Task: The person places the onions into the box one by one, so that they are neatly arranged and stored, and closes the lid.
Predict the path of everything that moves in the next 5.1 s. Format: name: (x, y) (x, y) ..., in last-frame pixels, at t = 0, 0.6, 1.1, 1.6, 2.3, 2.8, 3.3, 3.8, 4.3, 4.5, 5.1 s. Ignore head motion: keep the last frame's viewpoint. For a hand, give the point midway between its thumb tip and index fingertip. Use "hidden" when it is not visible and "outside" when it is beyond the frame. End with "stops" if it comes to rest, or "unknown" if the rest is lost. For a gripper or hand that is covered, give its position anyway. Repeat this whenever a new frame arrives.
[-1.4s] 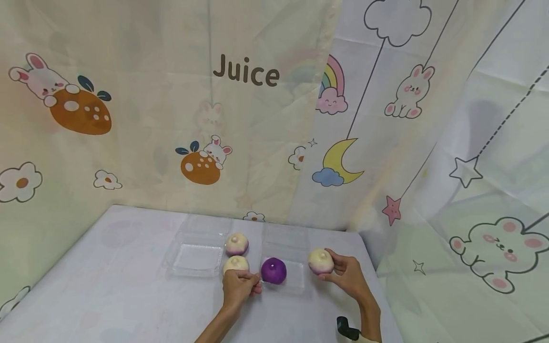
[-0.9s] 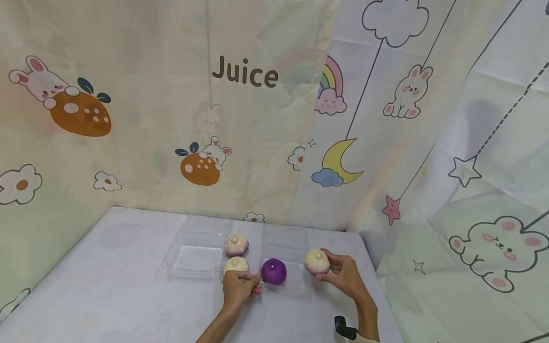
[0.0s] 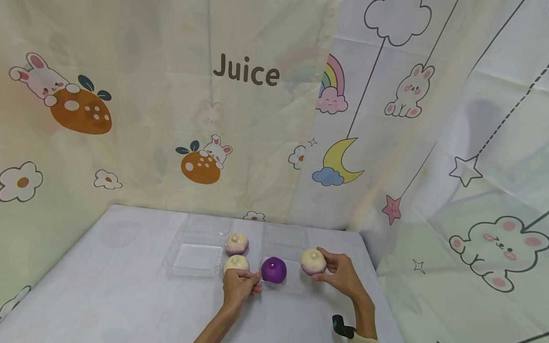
cream and purple onion: (313, 262) (310, 263) (307, 264) (305, 265) (301, 266) (299, 268) stops
right hand: (316, 264) (313, 264) (311, 266) (308, 266) (305, 269) (303, 271) stops

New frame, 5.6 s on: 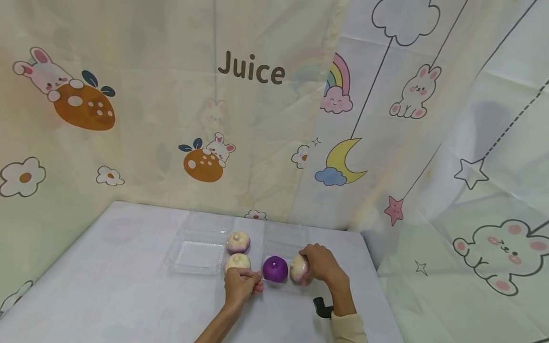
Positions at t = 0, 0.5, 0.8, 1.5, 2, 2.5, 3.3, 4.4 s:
right hand: (304, 273) (305, 271) (305, 271) (307, 261) (316, 236) (315, 239) (315, 234) (324, 230)

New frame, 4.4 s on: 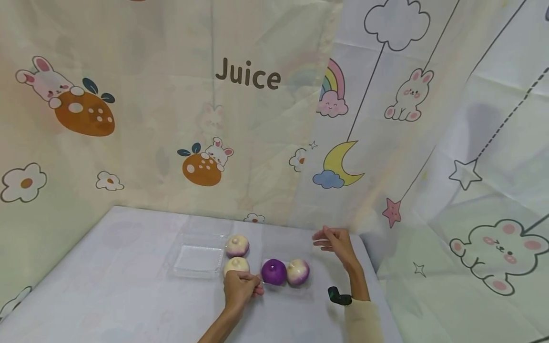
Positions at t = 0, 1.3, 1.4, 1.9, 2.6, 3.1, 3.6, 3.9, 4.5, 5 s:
right hand: (322, 233) (320, 248) (319, 249) (318, 253) (316, 261) (316, 263) (316, 265) stops

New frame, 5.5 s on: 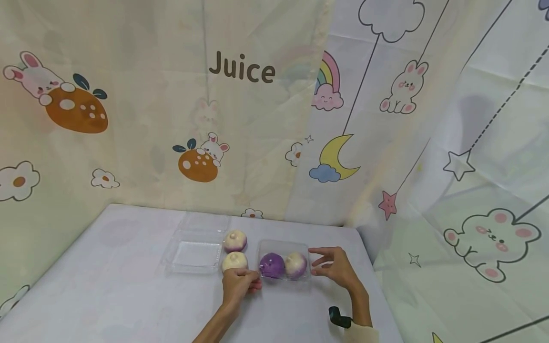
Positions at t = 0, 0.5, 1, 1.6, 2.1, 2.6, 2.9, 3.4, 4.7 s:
cream and purple onion: (295, 266) (295, 266) (295, 266) (295, 266) (297, 263) (298, 263) (299, 259) (300, 254) (301, 253)
clear plastic clamshell box: (284, 264) (284, 264) (285, 263) (285, 263) (286, 262) (286, 261) (288, 258) (289, 253) (289, 252)
left hand: (261, 277) (261, 277) (260, 277) (262, 277) (263, 274) (264, 273) (265, 271) (266, 265) (238, 261)
right hand: (313, 263) (319, 262) (315, 283) (313, 288) (314, 285) (314, 283) (315, 281) (315, 275) (320, 259)

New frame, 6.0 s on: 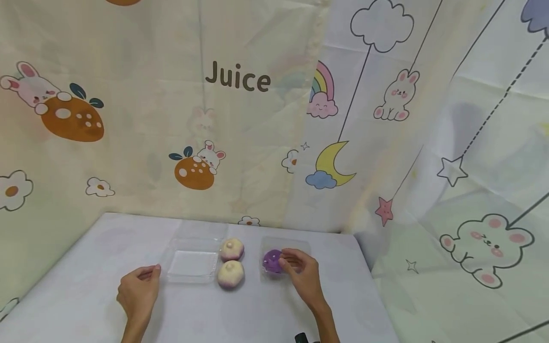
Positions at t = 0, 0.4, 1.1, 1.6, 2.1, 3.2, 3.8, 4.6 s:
right hand: (281, 258) (262, 260) (239, 271) (234, 273) (233, 274) (231, 275) (232, 273) (228, 269)

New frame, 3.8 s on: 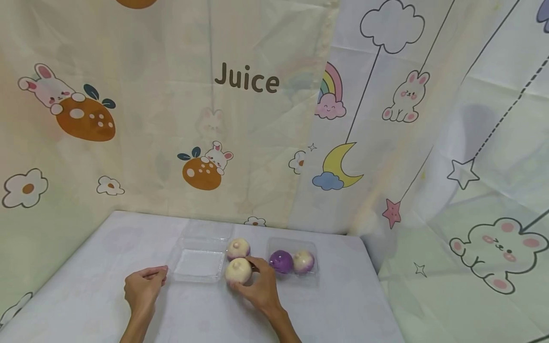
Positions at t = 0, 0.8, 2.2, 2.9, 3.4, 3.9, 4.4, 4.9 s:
cream and purple onion: (238, 272) (234, 270) (224, 263) (218, 258) (212, 259) (210, 260) (208, 260) (205, 260)
right hand: (239, 272) (235, 269) (225, 262) (219, 257) (214, 258) (211, 259) (208, 259) (205, 258)

